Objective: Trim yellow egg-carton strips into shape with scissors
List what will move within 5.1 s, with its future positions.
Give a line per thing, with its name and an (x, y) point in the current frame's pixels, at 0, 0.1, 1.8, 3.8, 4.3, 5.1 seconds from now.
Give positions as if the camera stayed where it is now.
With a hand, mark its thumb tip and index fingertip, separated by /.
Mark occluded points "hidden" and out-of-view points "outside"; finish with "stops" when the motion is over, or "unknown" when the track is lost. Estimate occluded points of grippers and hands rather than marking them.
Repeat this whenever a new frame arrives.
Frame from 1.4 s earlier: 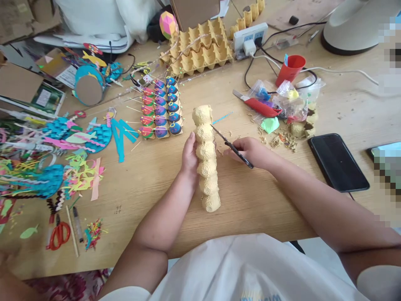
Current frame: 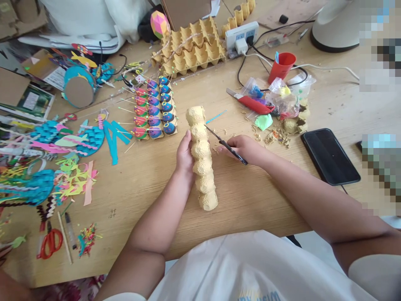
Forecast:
yellow six-cup egg-carton strip: (202, 158) (202, 158) (207, 168) (209, 172) stops
black-handled scissors: (224, 144) (225, 144) (264, 143) (262, 142) (262, 142) (258, 145)
left hand: (187, 126)/(199, 133) (186, 126)/(199, 133) (209, 134)/(217, 138) (215, 137)/(222, 144) unknown
right hand: (211, 149)/(234, 154) (211, 150)/(234, 154) (254, 147)/(280, 148) (257, 152)/(275, 144) (253, 147)/(273, 141) (255, 159)/(272, 147)

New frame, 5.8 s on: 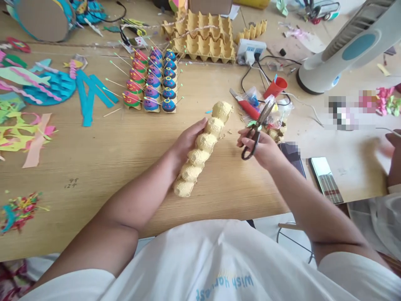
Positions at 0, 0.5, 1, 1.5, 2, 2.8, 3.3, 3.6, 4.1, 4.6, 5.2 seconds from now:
yellow six-cup egg-carton strip: (202, 150) (204, 146) (204, 147) (200, 144) (193, 141) (192, 144) (191, 144) (191, 143) (196, 145) stops
black-handled scissors: (258, 127) (242, 113) (245, 114) (242, 116) (228, 119) (222, 121) (221, 121) (223, 120) (234, 119) (230, 118) (220, 123)
left hand: (210, 116)/(215, 128) (209, 113)/(215, 122) (208, 115)/(216, 120) (200, 112)/(208, 120) (195, 105)/(203, 115) (195, 105)/(207, 118) (196, 107)/(204, 117) (195, 106)/(202, 115) (197, 112)/(205, 119) (199, 114)/(208, 121) (192, 111)/(205, 116)
right hand: (240, 138)/(241, 134) (221, 117)/(230, 117) (222, 118)/(231, 118) (229, 118)/(233, 116) (220, 124)/(227, 112) (213, 130)/(221, 113) (213, 129)/(221, 121) (218, 127)/(223, 126) (223, 120)/(224, 121) (223, 121)/(220, 129) (211, 130)/(221, 126)

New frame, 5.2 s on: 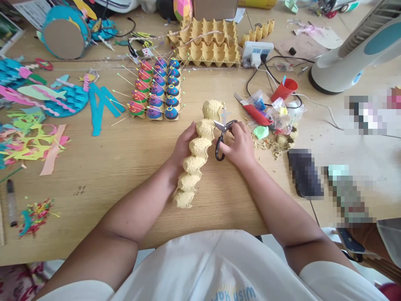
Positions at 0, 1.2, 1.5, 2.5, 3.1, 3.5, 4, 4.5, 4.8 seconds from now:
black-handled scissors: (223, 130) (225, 126) (234, 124) (220, 133) (221, 131) (220, 130) (220, 128) (221, 127) (227, 125)
left hand: (193, 119)/(207, 124) (197, 119)/(211, 126) (194, 118)/(208, 122) (199, 120)/(211, 125) (201, 123)/(210, 127) (198, 122)/(209, 126) (200, 119)/(210, 128) (196, 117)/(206, 129) (194, 116)/(204, 129)
right hand: (213, 138)/(224, 134) (224, 133)/(230, 136) (226, 127)/(235, 136) (212, 139)/(222, 141) (212, 138)/(221, 140) (212, 141)/(220, 137) (215, 141)/(220, 135) (218, 137)/(222, 138) (221, 132)/(227, 138)

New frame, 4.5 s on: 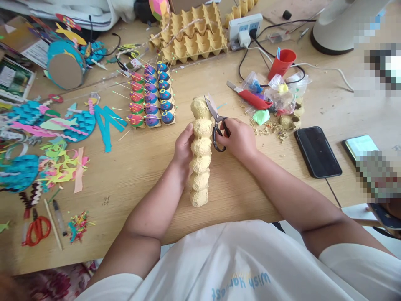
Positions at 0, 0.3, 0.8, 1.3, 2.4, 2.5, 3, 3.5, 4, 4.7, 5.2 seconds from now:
yellow six-cup egg-carton strip: (201, 152) (196, 152) (197, 155) (197, 159) (198, 160) (199, 161) (199, 161) (196, 158) (199, 160) (197, 160) (202, 160)
black-handled scissors: (217, 120) (223, 118) (233, 113) (241, 113) (240, 113) (241, 113) (242, 113) (237, 114) (243, 116) stops
right hand: (216, 132)/(221, 132) (218, 126)/(225, 131) (218, 118)/(224, 114) (234, 119)/(241, 103) (235, 118)/(241, 109) (236, 118)/(241, 109) (237, 118)/(240, 113) (236, 121)/(240, 117) (231, 121)/(246, 119) (231, 121)/(248, 123) (229, 121)/(245, 121)

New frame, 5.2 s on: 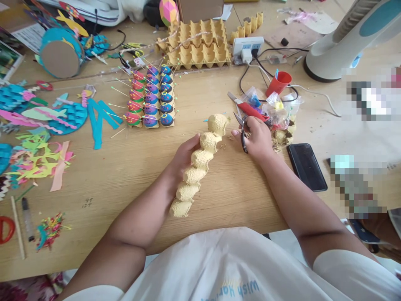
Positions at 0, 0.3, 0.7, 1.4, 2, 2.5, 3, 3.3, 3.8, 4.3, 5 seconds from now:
yellow six-cup egg-carton strip: (199, 166) (199, 163) (198, 162) (200, 165) (198, 164) (201, 167) (208, 168) (204, 158) (189, 147) (181, 143) (174, 140)
black-handled scissors: (242, 126) (239, 129) (233, 131) (234, 133) (234, 134) (244, 123) (253, 118) (255, 121) (250, 122) (245, 120) (226, 137)
left hand: (202, 132)/(206, 143) (201, 131)/(206, 140) (201, 129)/(205, 139) (205, 132)/(206, 141) (200, 130)/(206, 139) (209, 135)/(209, 143) (210, 137)/(215, 142) (210, 141)/(218, 131) (220, 148)/(218, 140) (214, 138)/(211, 140) (203, 123)/(205, 141)
right hand: (229, 130)/(242, 131) (225, 137)/(233, 137) (221, 142)/(233, 142) (221, 140)/(237, 142) (223, 137)/(242, 143) (235, 130)/(235, 138) (242, 124)/(241, 132) (246, 121)/(246, 126) (240, 122)/(237, 128) (229, 130)/(228, 135) (212, 149)/(221, 142)

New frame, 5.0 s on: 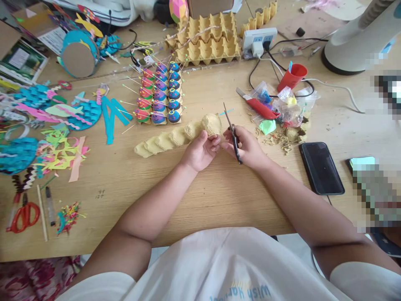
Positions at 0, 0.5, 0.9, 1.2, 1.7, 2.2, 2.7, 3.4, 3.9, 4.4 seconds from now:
black-handled scissors: (233, 134) (225, 138) (223, 141) (224, 140) (226, 139) (225, 138) (227, 137) (232, 138) (231, 138) (231, 134)
left hand: (210, 120)/(211, 139) (205, 117)/(208, 140) (207, 118)/(209, 139) (210, 121)/(211, 141) (212, 126)/(213, 139) (213, 122)/(212, 139) (211, 120)/(211, 138) (214, 131)/(211, 138) stops
right hand: (218, 146)/(227, 140) (219, 149)/(228, 147) (212, 152)/(228, 150) (211, 150)/(227, 149) (211, 145)/(227, 147) (213, 142)/(221, 148) (216, 140)/(230, 149) (220, 140)/(229, 149) (219, 139)/(235, 150) (218, 138)/(235, 149)

